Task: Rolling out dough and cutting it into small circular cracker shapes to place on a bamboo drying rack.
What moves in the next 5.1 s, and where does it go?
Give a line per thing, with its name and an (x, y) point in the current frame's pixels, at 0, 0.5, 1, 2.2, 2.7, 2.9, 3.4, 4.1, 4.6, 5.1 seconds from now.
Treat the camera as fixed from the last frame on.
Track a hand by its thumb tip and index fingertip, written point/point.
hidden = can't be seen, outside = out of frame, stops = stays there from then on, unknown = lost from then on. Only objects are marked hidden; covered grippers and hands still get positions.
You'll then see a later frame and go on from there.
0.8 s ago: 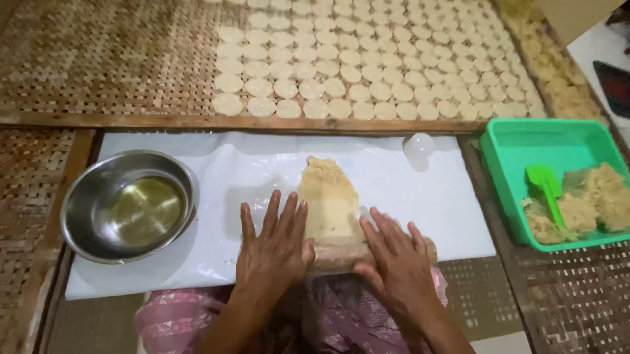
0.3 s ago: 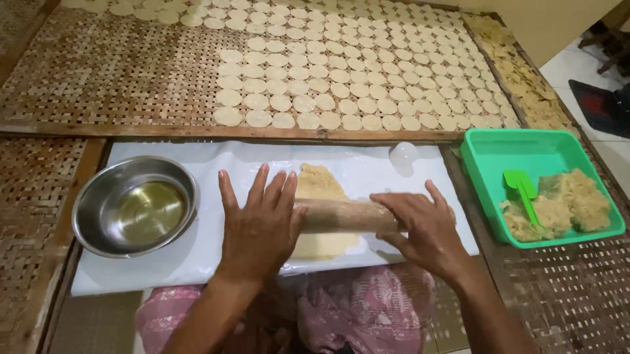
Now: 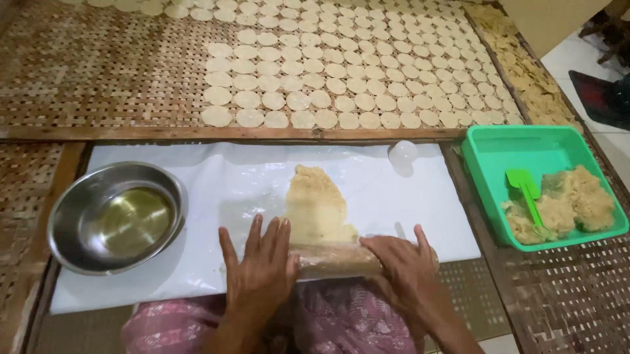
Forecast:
plastic-wrapped wooden rolling pin: (337, 261) (332, 228) (329, 200) (306, 190) (310, 196) (311, 189) (318, 196) (321, 217) (327, 235) (318, 227)
left hand: (294, 258)/(283, 224) (291, 209)/(283, 178) (284, 169)/(280, 134) (268, 189)/(255, 186) (279, 199)/(267, 182) (286, 176)/(277, 141) (295, 196)/(278, 167) (306, 229)/(287, 193) (302, 267)/(296, 224) (289, 234)/(274, 205)
right hand: (366, 283)/(361, 240) (365, 205)/(355, 193) (355, 165)/(358, 166) (328, 164)/(332, 170) (337, 173)/(338, 175) (328, 156)/(322, 149) (343, 169)/(332, 152) (362, 201)/(354, 177) (360, 246)/(369, 203) (350, 240)/(350, 211)

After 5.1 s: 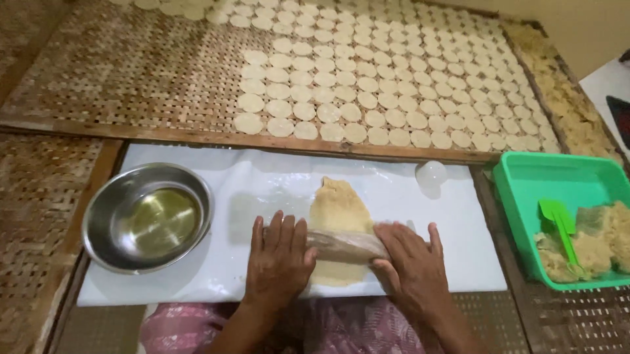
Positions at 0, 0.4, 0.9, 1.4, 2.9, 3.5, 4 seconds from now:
plastic-wrapped wooden rolling pin: (343, 246) (346, 212) (348, 193) (349, 193) (345, 257) (350, 269) (349, 217)
left hand: (312, 250)/(300, 220) (312, 194)/(306, 154) (317, 166)/(315, 125) (322, 167)/(320, 128) (315, 245)/(304, 214) (317, 263)/(308, 222) (318, 182)/(308, 148)
right hand: (373, 262)/(376, 232) (378, 197)/(374, 170) (378, 167)/(373, 143) (371, 166)/(368, 141) (382, 235)/(376, 210) (390, 254)/(390, 223) (377, 181)/(373, 165)

